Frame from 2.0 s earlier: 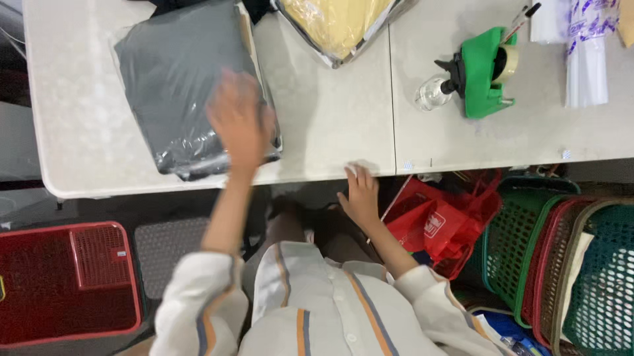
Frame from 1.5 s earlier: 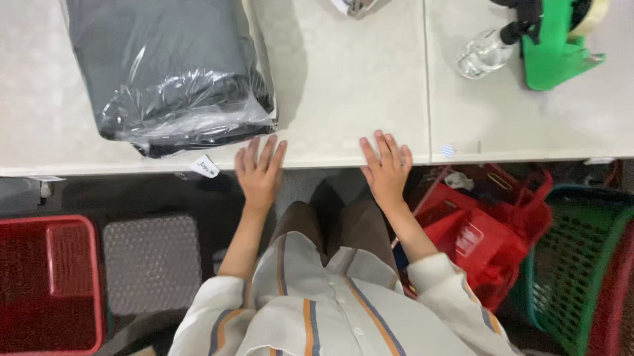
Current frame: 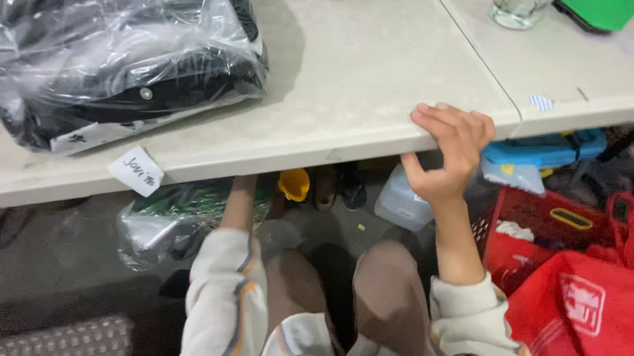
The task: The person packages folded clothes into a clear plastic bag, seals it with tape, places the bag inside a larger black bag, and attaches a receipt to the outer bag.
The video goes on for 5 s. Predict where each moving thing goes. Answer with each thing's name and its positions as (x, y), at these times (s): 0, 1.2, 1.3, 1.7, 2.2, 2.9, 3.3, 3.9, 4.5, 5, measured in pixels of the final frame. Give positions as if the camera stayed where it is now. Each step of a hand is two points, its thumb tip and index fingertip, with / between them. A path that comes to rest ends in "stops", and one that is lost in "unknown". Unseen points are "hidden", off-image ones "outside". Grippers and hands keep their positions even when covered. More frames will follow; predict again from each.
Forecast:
plastic-wrapped clothes stack with gray top: (124, 59) (124, 59) (124, 59) (124, 59) (124, 59) (124, 59) (124, 59) (124, 59) outside outside

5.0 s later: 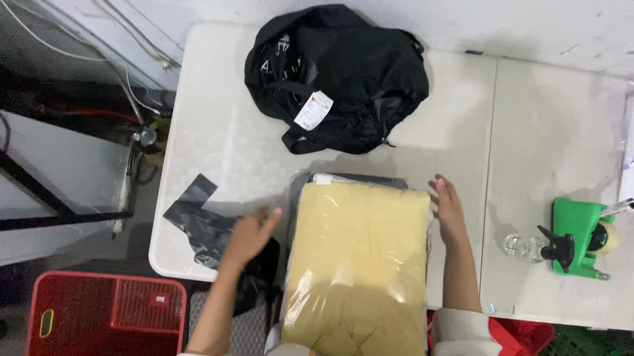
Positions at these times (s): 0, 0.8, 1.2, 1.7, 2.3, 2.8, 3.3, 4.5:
black plastic bag: (220, 242) (304, 144) (359, 175) (347, 164) (327, 151) (274, 118) (215, 144) (342, 124)
left hand: (282, 211)/(271, 212) (331, 205)/(299, 137) (266, 129)/(232, 115) (308, 161)/(305, 157) (272, 162)/(285, 164) (313, 150)/(311, 133) (331, 212)/(339, 185) (290, 156)/(285, 146)
right hand: (440, 183)/(437, 178) (384, 129)/(376, 140) (453, 163)/(451, 166) (515, 128)/(529, 119) (386, 137)/(383, 127) (349, 162)/(367, 100) (297, 185)/(274, 128) (414, 182)/(415, 157)

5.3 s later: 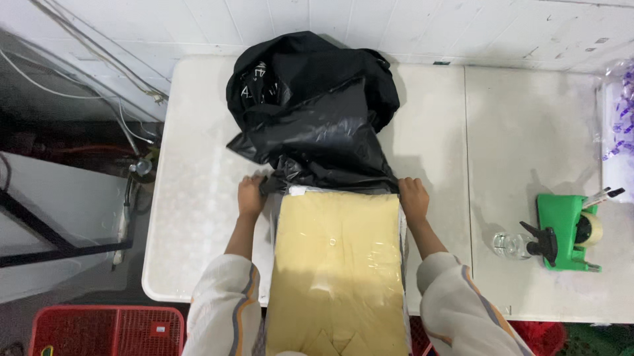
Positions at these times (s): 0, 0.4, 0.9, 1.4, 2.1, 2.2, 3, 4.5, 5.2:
plastic-wrapped clothes stack with yellow top: (339, 275) (339, 275) (339, 275) (339, 275) (339, 275) (339, 275) (352, 297) (365, 307) (352, 314)
black plastic bag: (322, 143) (325, 157) (318, 152) (330, 151) (329, 188) (322, 175) (349, 199) (370, 218) (361, 230)
left hand: (265, 194)/(264, 185) (266, 229)/(266, 231) (273, 203)/(275, 193) (285, 203)/(281, 201) (267, 252)/(267, 235) (261, 245)/(248, 214) (294, 266)/(281, 237) (321, 293)/(307, 256) (301, 246)/(292, 232)
right hand: (403, 190)/(401, 192) (403, 223)/(404, 225) (397, 203)/(395, 202) (392, 206)/(404, 212) (411, 249)/(413, 233) (403, 247)/(410, 215) (422, 270)/(420, 268) (438, 298)/(449, 277) (421, 281)/(415, 269)

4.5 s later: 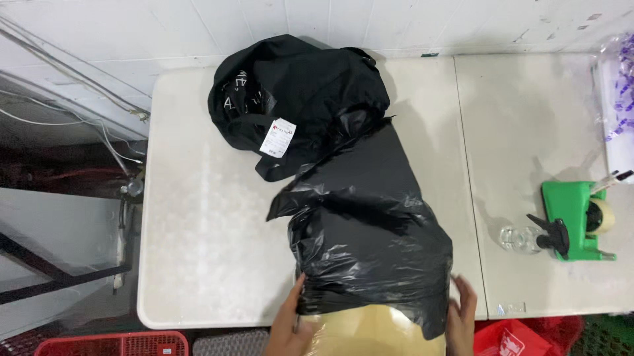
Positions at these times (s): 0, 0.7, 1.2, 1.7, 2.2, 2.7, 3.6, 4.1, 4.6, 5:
plastic-wrapped clothes stack with yellow top: (369, 328) (360, 325) outside outside outside outside outside outside outside outside
black plastic bag: (367, 232) (360, 241) (352, 273) (359, 270) (379, 266) (376, 265) (392, 273) (400, 280) (396, 274) (401, 269)
left hand: (319, 322)/(303, 278) (299, 263)/(289, 247) (292, 322)/(294, 309) (308, 309)/(291, 276) (343, 315)/(314, 280) (304, 347)/(303, 310) outside (387, 313)/(346, 242) (413, 331)/(355, 259) (421, 333)/(371, 268)
right hand: (445, 309)/(456, 284) (427, 290)/(419, 277) (425, 350)/(429, 313) (441, 337)/(435, 326) (465, 335)/(462, 320) (465, 333)/(457, 321) (457, 335)/(452, 323) (473, 302)/(480, 275) (454, 302)/(465, 264) (475, 294)/(459, 266)

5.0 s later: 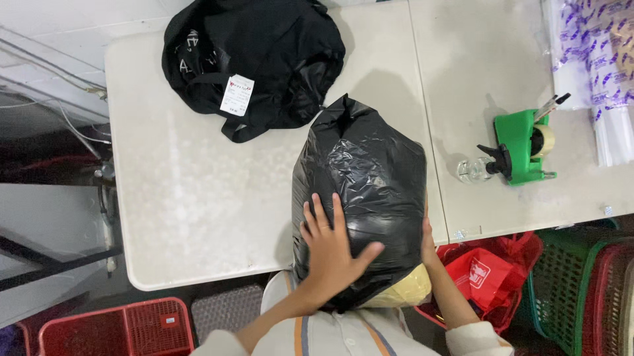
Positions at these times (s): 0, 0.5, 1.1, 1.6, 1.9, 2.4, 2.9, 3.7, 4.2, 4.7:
plastic-wrapped clothes stack with gray top: hidden hidden hidden hidden hidden (352, 273) (367, 163) (370, 164) (373, 160) (363, 167)
plastic-wrapped clothes stack with yellow top: (404, 290) (392, 297) (379, 291) (385, 287) (366, 277) (359, 218) (358, 82) (361, 81) (366, 84) (361, 85)
black plastic bag: (361, 198) (355, 205) (348, 196) (341, 198) (336, 190) (349, 156) (364, 141) (367, 147) (370, 145) (367, 153)
left hand: (376, 245)/(331, 197) (305, 198)/(297, 179) (323, 201)/(287, 175) (286, 252)/(277, 234) (290, 245)/(293, 224) (293, 225)/(297, 210) (285, 127)/(283, 124) (276, 176)/(278, 188) (375, 227)/(371, 223) (257, 142)/(254, 135)
right hand: (429, 215)/(418, 196) (414, 222)/(421, 195) (411, 216)/(394, 212) (405, 238)/(401, 226) (398, 249)/(396, 227) (412, 242)/(409, 241) (444, 167)/(439, 161) (462, 181)/(471, 162) (415, 226)/(404, 216) (354, 151)/(339, 119)

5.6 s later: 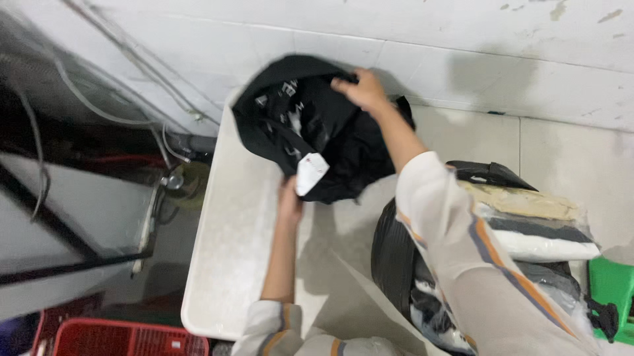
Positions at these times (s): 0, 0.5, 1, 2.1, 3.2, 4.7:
black fabric tote bag: (317, 129) (295, 224) (304, 257) (304, 262) (307, 276) (306, 285)
white paper receipt: (310, 173) (297, 254) (325, 305) (347, 332) (373, 340) (373, 326)
left hand: (304, 175)/(301, 170) (287, 271)/(288, 263) (333, 340)/(323, 326) (337, 342)/(337, 333) (351, 346)/(347, 340) (352, 347)/(350, 343)
right hand: (333, 90)/(347, 85) (311, 203)/(319, 188) (320, 303)/(335, 295) (340, 329)/(342, 323) (358, 342)/(360, 338) (355, 338)/(352, 327)

